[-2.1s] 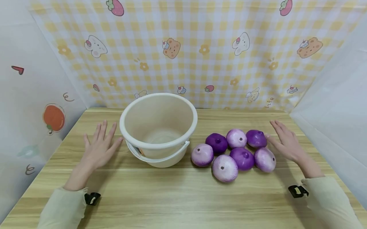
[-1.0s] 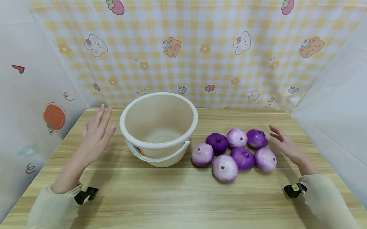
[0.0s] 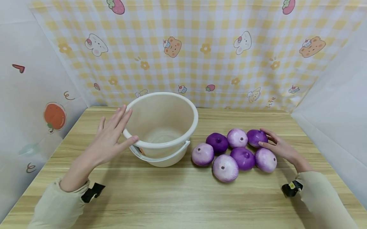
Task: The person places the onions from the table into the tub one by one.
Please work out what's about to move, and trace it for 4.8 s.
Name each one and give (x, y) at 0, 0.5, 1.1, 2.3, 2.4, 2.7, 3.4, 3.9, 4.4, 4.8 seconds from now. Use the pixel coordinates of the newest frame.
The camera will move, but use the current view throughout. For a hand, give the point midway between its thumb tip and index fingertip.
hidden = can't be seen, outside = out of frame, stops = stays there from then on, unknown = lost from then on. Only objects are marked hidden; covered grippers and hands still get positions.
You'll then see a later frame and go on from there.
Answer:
purple onion: (257, 139) (257, 138) (257, 138) (263, 136) (263, 136) (265, 136) (269, 133) (271, 131) (268, 128) (264, 124)
right hand: (260, 136) (260, 136) (258, 136) (264, 135) (265, 135) (266, 135) (271, 133) (273, 131) (270, 129) (265, 124)

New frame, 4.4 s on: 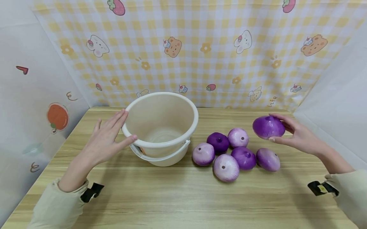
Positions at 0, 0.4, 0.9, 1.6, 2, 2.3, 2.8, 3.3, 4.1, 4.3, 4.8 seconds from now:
purple onion: (268, 127) (264, 123) (257, 118) (247, 112) (240, 110) (233, 108) (224, 102) (211, 97) (187, 86) (182, 83) (168, 80)
right hand: (271, 128) (266, 123) (258, 118) (249, 112) (241, 111) (235, 108) (225, 101) (213, 96) (190, 85) (184, 82) (168, 79)

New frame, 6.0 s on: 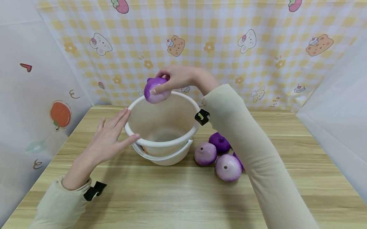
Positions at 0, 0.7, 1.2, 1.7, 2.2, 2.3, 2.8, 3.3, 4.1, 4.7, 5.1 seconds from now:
purple onion: (158, 90) (156, 93) (155, 134) stops
right hand: (151, 86) (149, 89) (150, 86) (159, 79) (176, 79) (179, 80) (194, 89) (207, 99) (234, 115) (252, 127) (263, 139)

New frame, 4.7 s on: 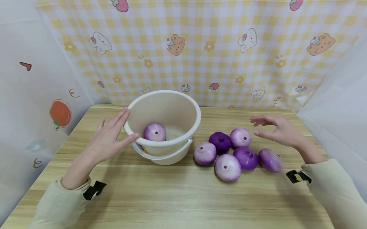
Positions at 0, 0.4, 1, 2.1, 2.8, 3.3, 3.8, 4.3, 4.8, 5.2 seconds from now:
pale purple onion: (271, 160) (271, 160) (271, 160) (270, 160) (269, 158) (268, 158) (270, 157) (270, 156) (272, 152) (272, 149)
right hand: (252, 127) (263, 139) (273, 147) (270, 158) (267, 158) (267, 157) (269, 156) (269, 155) (272, 152) (272, 148)

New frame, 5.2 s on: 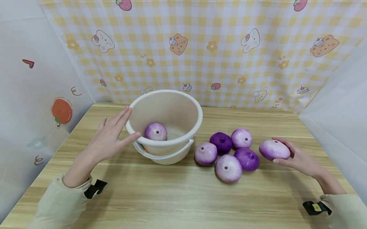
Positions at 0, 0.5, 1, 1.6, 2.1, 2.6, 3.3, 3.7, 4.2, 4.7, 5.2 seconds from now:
pale purple onion: (275, 150) (273, 145) (268, 140) (260, 135) (252, 132) (248, 128) (243, 121) (241, 117) (239, 110) (237, 106) (231, 100)
right hand: (273, 149) (272, 145) (267, 140) (259, 135) (252, 132) (247, 128) (242, 121) (239, 116) (238, 110) (234, 106) (227, 101)

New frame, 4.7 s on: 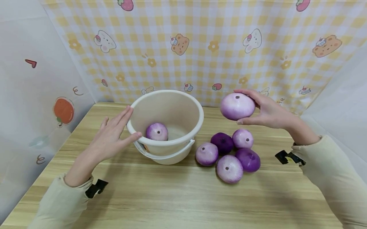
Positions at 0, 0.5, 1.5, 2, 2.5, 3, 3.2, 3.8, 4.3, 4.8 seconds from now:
pale purple onion: (238, 106) (233, 101) (210, 96) (193, 96) (177, 94) (168, 86) (165, 82) (157, 83) (154, 85) (155, 90)
right hand: (236, 107) (229, 102) (207, 96) (189, 96) (173, 93) (163, 83) (159, 78) (150, 80) (148, 83) (149, 88)

